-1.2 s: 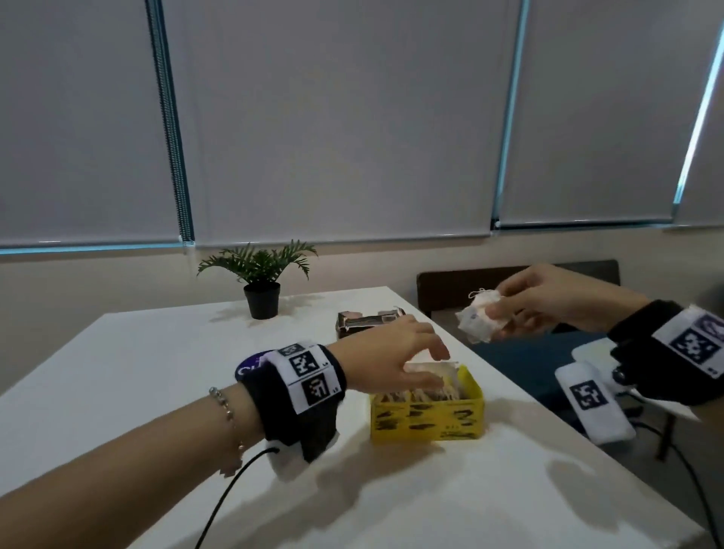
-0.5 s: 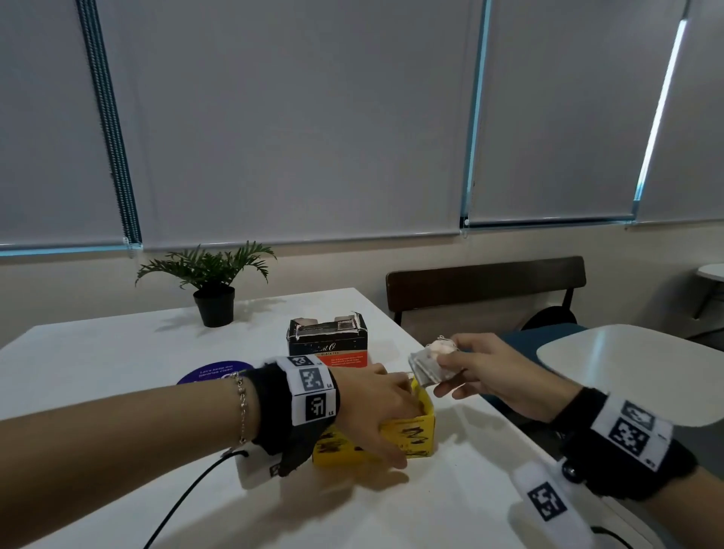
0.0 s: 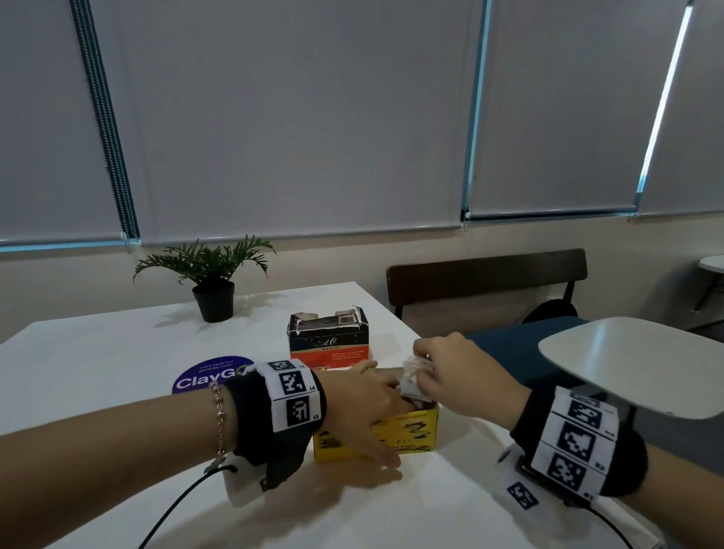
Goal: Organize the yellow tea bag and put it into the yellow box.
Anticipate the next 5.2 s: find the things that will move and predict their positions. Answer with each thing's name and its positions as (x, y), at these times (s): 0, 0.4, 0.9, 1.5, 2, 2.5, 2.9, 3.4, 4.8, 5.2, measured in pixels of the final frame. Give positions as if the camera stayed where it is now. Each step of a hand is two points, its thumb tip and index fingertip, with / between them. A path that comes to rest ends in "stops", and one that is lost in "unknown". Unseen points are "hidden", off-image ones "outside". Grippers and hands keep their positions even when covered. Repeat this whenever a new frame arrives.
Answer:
white tea bag bunch: (415, 379) (414, 386) (414, 389) (413, 393) (411, 398) (408, 402) (413, 397) hidden hidden hidden
left hand: (404, 457)/(412, 411) (397, 462)/(409, 412) (403, 451)/(404, 401) (411, 449)/(401, 418) (414, 449)/(406, 421) (406, 441)/(399, 422) (403, 428)/(410, 382) (390, 360)/(398, 354) (337, 423)/(330, 417) (340, 434)/(338, 430)
right hand: (414, 366)/(420, 374) (415, 372)/(422, 367) (404, 384)/(410, 369) (403, 401)/(432, 397) (408, 400)/(431, 406) (410, 411)/(414, 414) (423, 384)/(417, 382) (422, 388)/(416, 385) (445, 414)/(444, 405) (438, 418)/(435, 409)

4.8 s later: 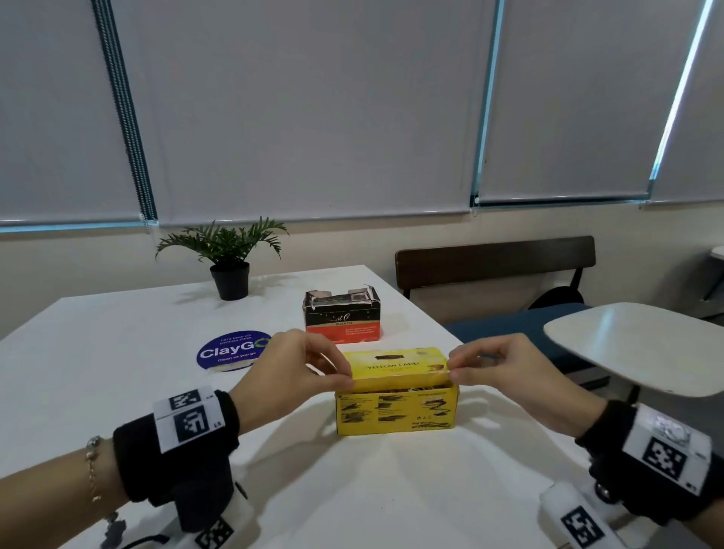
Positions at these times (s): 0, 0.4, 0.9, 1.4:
yellow tea box: (396, 395) (396, 394) (365, 392) (233, 373)
left hand: (354, 384)/(347, 378) (356, 394)/(355, 391) (325, 394)/(319, 391) (185, 376)/(178, 375)
right hand: (453, 379)/(452, 371) (447, 382)/(444, 374) (417, 385)/(413, 383) (304, 347)/(287, 333)

